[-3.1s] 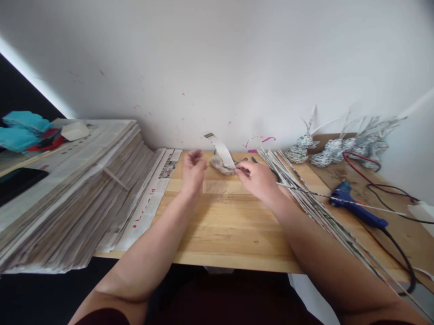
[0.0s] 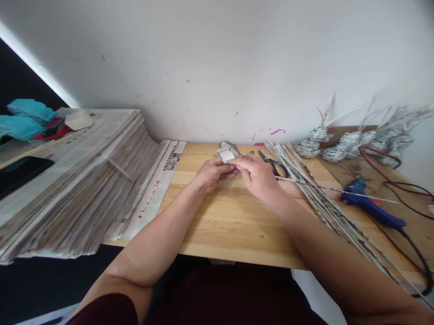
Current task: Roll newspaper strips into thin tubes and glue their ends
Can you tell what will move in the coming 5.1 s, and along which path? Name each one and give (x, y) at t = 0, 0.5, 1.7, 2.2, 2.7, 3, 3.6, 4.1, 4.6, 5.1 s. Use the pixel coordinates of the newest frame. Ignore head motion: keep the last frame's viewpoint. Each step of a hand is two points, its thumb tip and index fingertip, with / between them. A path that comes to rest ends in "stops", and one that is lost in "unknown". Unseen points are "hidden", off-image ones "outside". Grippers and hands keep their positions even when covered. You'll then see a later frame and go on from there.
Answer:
rolled newspaper tube: (309, 184) (308, 184) (311, 185) (313, 196) (313, 198) (316, 193) (317, 200) (318, 194) (308, 211) (308, 213)
left hand: (235, 167)/(236, 163) (234, 166)/(234, 163) (231, 164)/(232, 161) (231, 162)/(232, 161) stops
right hand: (242, 165)/(228, 162) (238, 167)/(233, 160) (238, 166)/(235, 166) (238, 166)/(236, 167) (238, 168)/(240, 171) stops

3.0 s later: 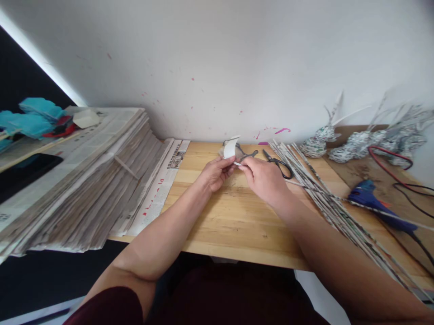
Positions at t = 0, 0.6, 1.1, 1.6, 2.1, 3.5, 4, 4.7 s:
rolled newspaper tube: (322, 193) (324, 201) (324, 194) (313, 212) (313, 213) (317, 213) (315, 204) (314, 220)
right hand: (242, 166)/(242, 168) (242, 167)/(241, 172) (240, 167)/(241, 169) (240, 171)/(241, 169) (240, 171)/(241, 170) (243, 170)/(244, 177) (242, 170)/(243, 172) (244, 171)/(243, 176)

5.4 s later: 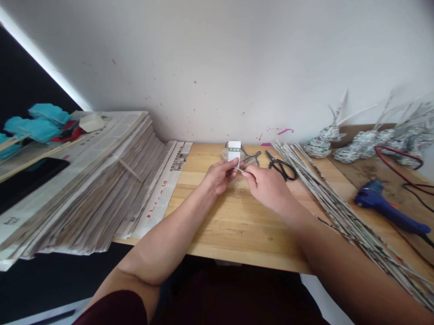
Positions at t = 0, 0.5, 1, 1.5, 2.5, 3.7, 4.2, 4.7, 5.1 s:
rolled newspaper tube: (322, 220) (320, 218) (317, 212) (318, 217) (320, 217) (316, 212) (316, 214) (316, 213) (319, 217)

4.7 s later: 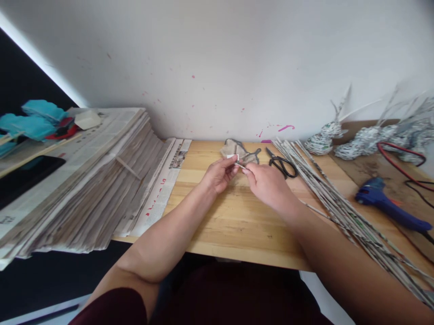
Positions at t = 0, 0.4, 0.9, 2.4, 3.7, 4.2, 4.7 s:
rolled newspaper tube: (316, 210) (319, 214) (314, 208) (269, 197) (285, 242) (283, 239) (283, 239)
blue hot glue gun: (385, 203) (385, 203) (385, 203) (385, 203) (348, 183) (312, 180) (310, 179)
left hand: (236, 157)/(237, 157) (235, 156)/(237, 158) (238, 159)/(239, 157) (230, 156)/(231, 153) (260, 178)/(259, 169) (265, 180)/(263, 172) (265, 181)/(263, 172)
right hand: (245, 170)/(246, 173) (245, 169)/(244, 176) (246, 169)/(246, 171) (257, 195)/(253, 184) (339, 192)/(340, 185) (303, 194)/(307, 202) (303, 191)/(306, 198)

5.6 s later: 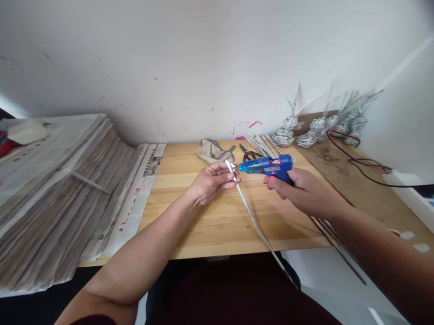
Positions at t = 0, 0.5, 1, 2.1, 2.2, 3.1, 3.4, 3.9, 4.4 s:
rolled newspaper tube: (256, 226) (257, 227) (258, 225) (250, 223) (252, 221) (248, 226) (247, 226) (250, 226) (255, 226)
blue hot glue gun: (273, 167) (283, 166) hidden (333, 181) stops
left hand: (236, 176)/(235, 167) (235, 175)/(235, 167) (231, 172)/(230, 164) (218, 164)/(220, 158) (218, 165)/(220, 158) (219, 167)/(221, 164) (218, 166)/(224, 162) (221, 166)/(224, 165) (221, 164)/(224, 163)
right hand: (267, 179)/(276, 188) (278, 175)/(279, 172) unknown

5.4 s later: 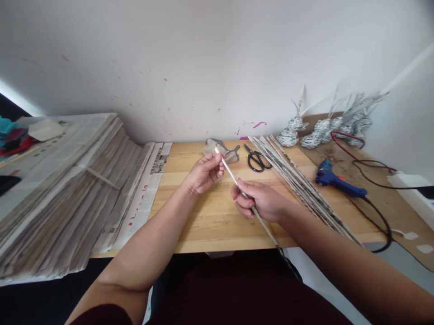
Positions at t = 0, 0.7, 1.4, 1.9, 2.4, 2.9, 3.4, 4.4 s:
rolled newspaper tube: (258, 216) (333, 199) (323, 192) stops
flat newspaper strip: hidden hidden hidden hidden (147, 194) (152, 191) (200, 214) (202, 197)
left hand: (222, 155)/(222, 157) (213, 152)/(216, 150) (199, 144)/(204, 154) (175, 133)/(186, 144) (159, 172)/(154, 169) (161, 185)/(152, 183) (201, 212)/(205, 199) (191, 190)/(183, 176)
right hand: (238, 181)/(236, 198) (288, 160)/(284, 157) (212, 167)/(210, 172) (210, 171)/(208, 174) (211, 167)/(208, 170) (211, 166)/(208, 167) (200, 173)/(195, 183) (201, 190)/(198, 183)

